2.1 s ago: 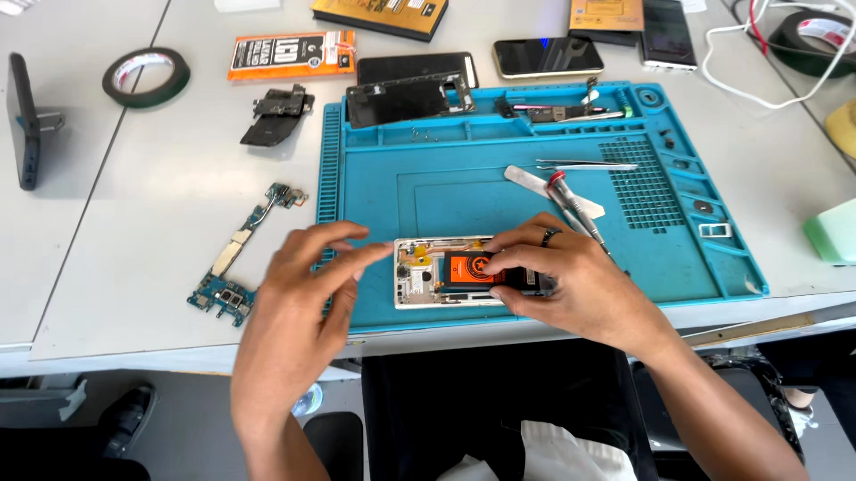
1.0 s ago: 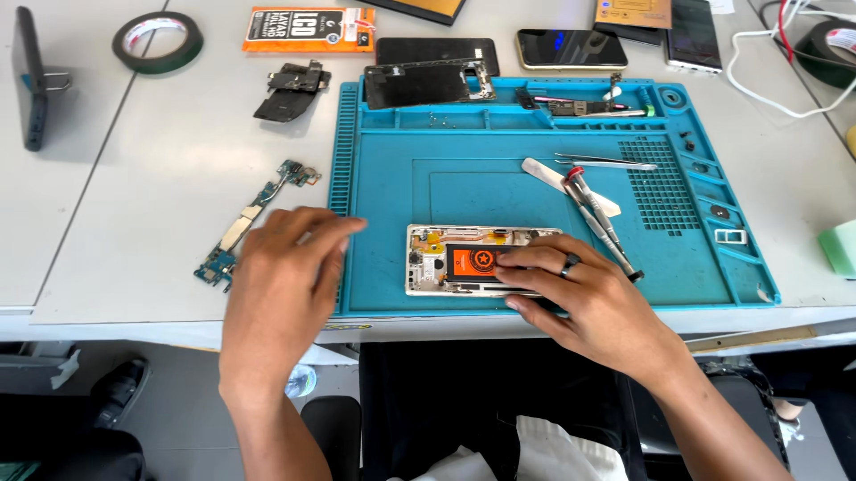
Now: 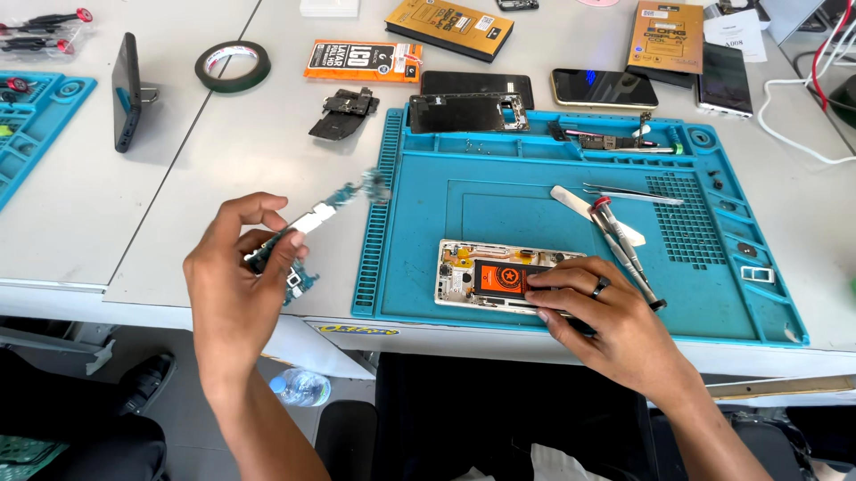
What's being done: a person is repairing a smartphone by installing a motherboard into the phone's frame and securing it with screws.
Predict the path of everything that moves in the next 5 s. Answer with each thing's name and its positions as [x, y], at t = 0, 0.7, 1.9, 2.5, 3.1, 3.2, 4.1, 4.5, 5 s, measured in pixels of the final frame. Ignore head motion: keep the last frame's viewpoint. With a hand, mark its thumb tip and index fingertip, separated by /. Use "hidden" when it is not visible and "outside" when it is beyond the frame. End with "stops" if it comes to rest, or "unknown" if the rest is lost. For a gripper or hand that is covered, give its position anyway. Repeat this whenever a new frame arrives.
blue L-shaped phone motherboard: [308, 224] [534, 322] [566, 324] [569, 332] [568, 319] [566, 319] [571, 326] [579, 337] [572, 317]
left hand: [296, 232]/[282, 207] [483, 331]/[474, 305] [457, 316]/[489, 316] [459, 336]/[477, 334] [462, 314]/[455, 275] [460, 312]/[454, 278] [455, 312]/[461, 296] [464, 329]/[476, 327] [473, 315]/[478, 303]
right hand: [544, 315]/[530, 300] [622, 348]/[587, 348] [672, 369]/[639, 359] [674, 362]/[640, 362] [685, 370]/[636, 372] [683, 373]/[636, 370] [663, 388]/[628, 378] [642, 377]/[630, 368] [644, 368]/[635, 342]

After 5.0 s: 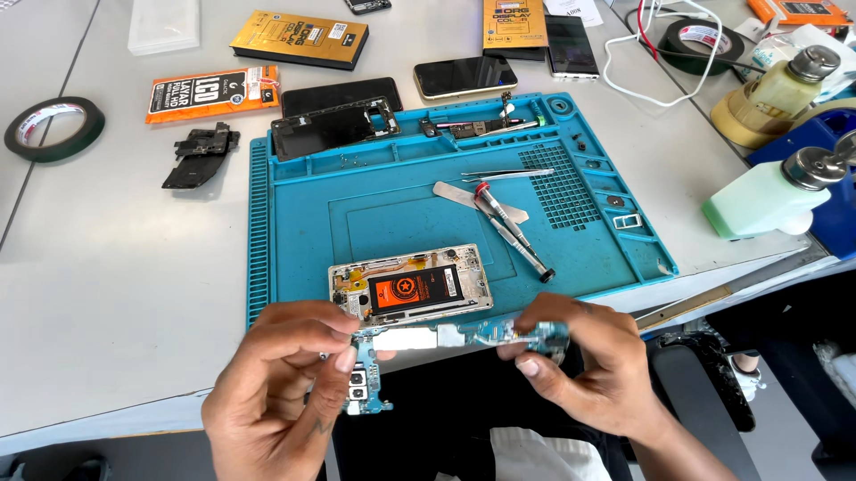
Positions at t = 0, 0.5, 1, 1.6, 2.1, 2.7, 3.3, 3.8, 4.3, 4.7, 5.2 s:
blue L-shaped phone motherboard: [425, 338] [457, 330] [493, 318] [501, 322] [469, 355] [449, 357] [444, 360] [443, 364] [445, 363] [439, 287] [411, 276]
left hand: [343, 357]/[342, 344] [400, 333]/[415, 332] [445, 392]/[452, 352] [459, 408]/[457, 326] [424, 341]/[422, 318] [384, 323]/[384, 303] [377, 326]/[376, 304] [374, 331]/[374, 309] [377, 331]/[377, 308] [383, 301]/[375, 275] [357, 283]/[353, 262]
right hand: [524, 357]/[518, 330] [496, 337]/[495, 321] [527, 315]/[532, 293] [539, 323]/[543, 303] [514, 366]/[500, 329] [547, 380]/[525, 347] [545, 380]/[521, 355] [543, 385]/[520, 359] [544, 383]/[519, 357] [511, 280]/[489, 266] [474, 277]/[458, 262]

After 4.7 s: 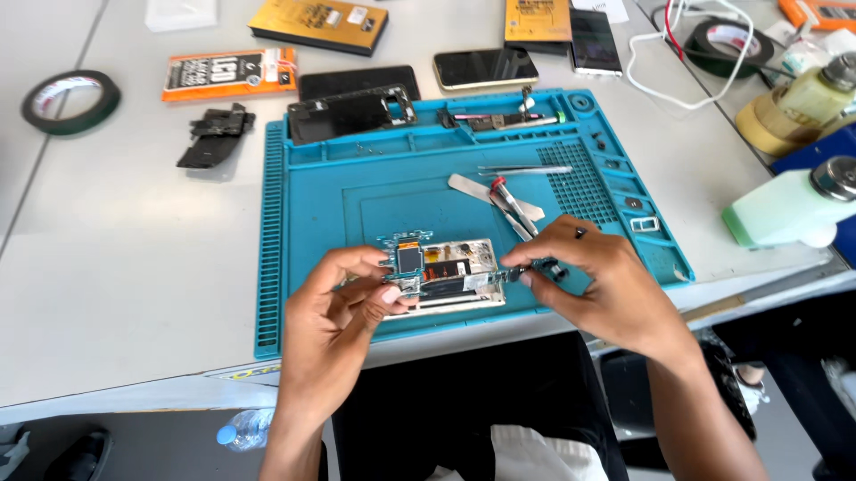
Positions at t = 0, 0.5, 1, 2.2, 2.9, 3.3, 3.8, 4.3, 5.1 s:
blue L-shaped phone motherboard: [452, 281] [424, 268] [398, 258] [392, 262] [385, 261] [391, 258] [392, 264] [390, 262] [380, 264]
left hand: [395, 291]/[389, 265] [370, 272]/[366, 251] [291, 272]/[317, 254] [259, 262]/[280, 255] [351, 311]/[345, 292] [377, 306]/[359, 264] [379, 305]/[342, 259] [275, 289]/[299, 274] [299, 297]/[317, 288]
right hand: [525, 277]/[504, 262] [488, 273]/[472, 256] [437, 274]/[416, 250] [423, 270]/[406, 252] [425, 266]/[408, 247] [423, 267]/[407, 246] [428, 274]/[407, 256] [428, 269]/[405, 253] [422, 271]/[401, 257]

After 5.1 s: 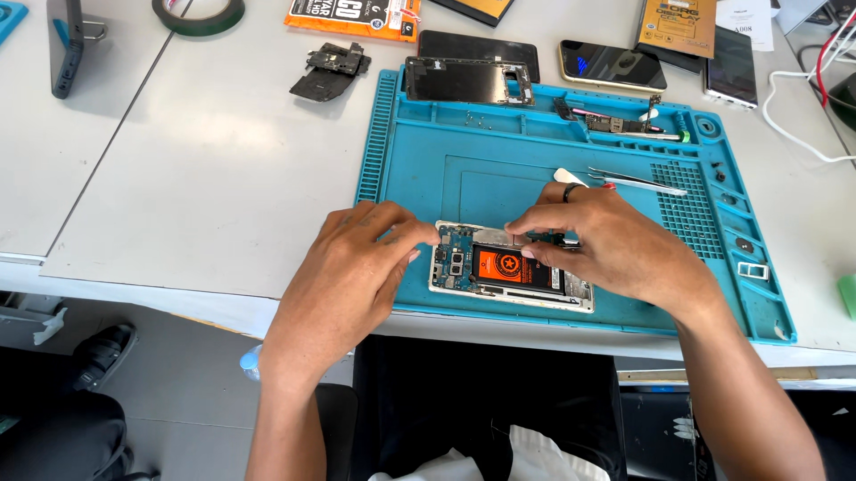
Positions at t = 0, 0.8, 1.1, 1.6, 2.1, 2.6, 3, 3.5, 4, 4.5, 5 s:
left hand: [408, 250]/[430, 245] [397, 282]/[449, 283] [440, 281]/[477, 281] [457, 269]/[470, 270] [441, 285]/[451, 291] [469, 293]/[481, 288] [460, 277]/[475, 277] [464, 275]/[474, 280] [461, 281]/[473, 281] [461, 289]/[474, 289] [478, 303]/[477, 283]
right hand: [525, 256]/[505, 236] [523, 252]/[504, 235] [524, 251]/[507, 236] [526, 252]/[505, 235] [519, 251]/[509, 240] [521, 239]/[510, 223] [516, 233]/[509, 218] [517, 235]/[508, 219] [518, 241]/[509, 230] [519, 241]/[512, 232] [522, 244]/[505, 232]

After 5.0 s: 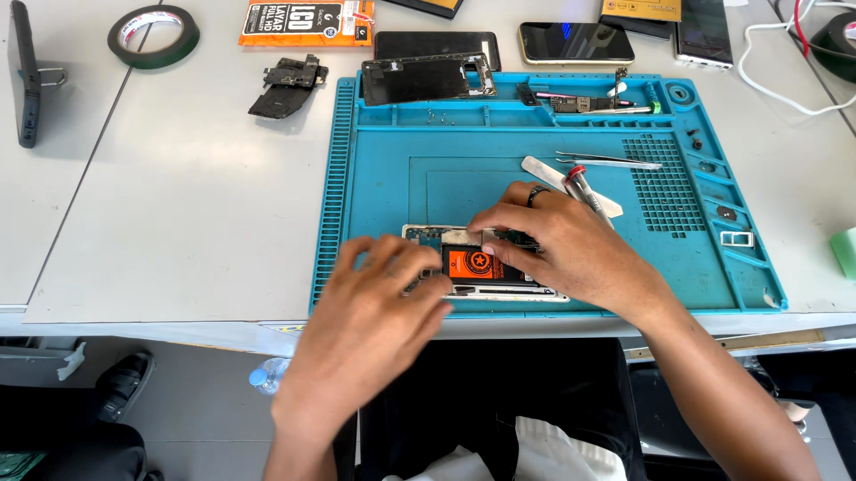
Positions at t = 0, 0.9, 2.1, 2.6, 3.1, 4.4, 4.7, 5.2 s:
blue L-shaped phone motherboard: [461, 238] [450, 240] [453, 227] [441, 240] [428, 258] [465, 242] stops
left hand: [445, 308]/[441, 288] [356, 264]/[407, 239] [373, 257]/[429, 220] [421, 209]/[449, 220] [433, 206]/[436, 205] [434, 235]/[438, 200] [434, 234]/[438, 199] [399, 195]/[424, 179]
right hand: [486, 242]/[469, 232] [482, 248]/[458, 247] [489, 201]/[477, 209] [460, 227]/[467, 220] [466, 205]/[453, 224] [500, 248]/[495, 248] [502, 248]/[493, 247] [501, 250]/[475, 248]

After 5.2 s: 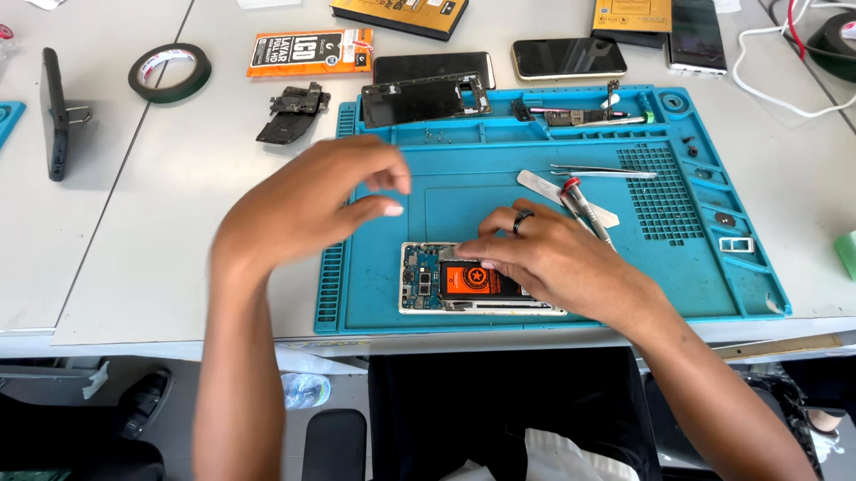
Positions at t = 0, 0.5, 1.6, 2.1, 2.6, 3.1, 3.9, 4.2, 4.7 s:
blue L-shaped phone motherboard: [452, 253] [437, 255] [448, 252] [445, 256] [449, 254] [472, 251] [494, 250] stops
left hand: [386, 210]/[410, 193] [369, 264]/[413, 259] [364, 284]/[428, 271] [767, 160]/outside outside [452, 277]/[454, 256] [470, 273]/[475, 249] [468, 283]/[476, 245] [465, 270]/[470, 235]
right hand: [489, 259]/[464, 258] [484, 254]/[448, 251] [493, 254]/[451, 257] [485, 264]/[449, 256] [496, 252]/[464, 238] [564, 264]/[541, 243] [558, 266]/[533, 255] [557, 273]/[536, 269] [556, 268]/[537, 256]

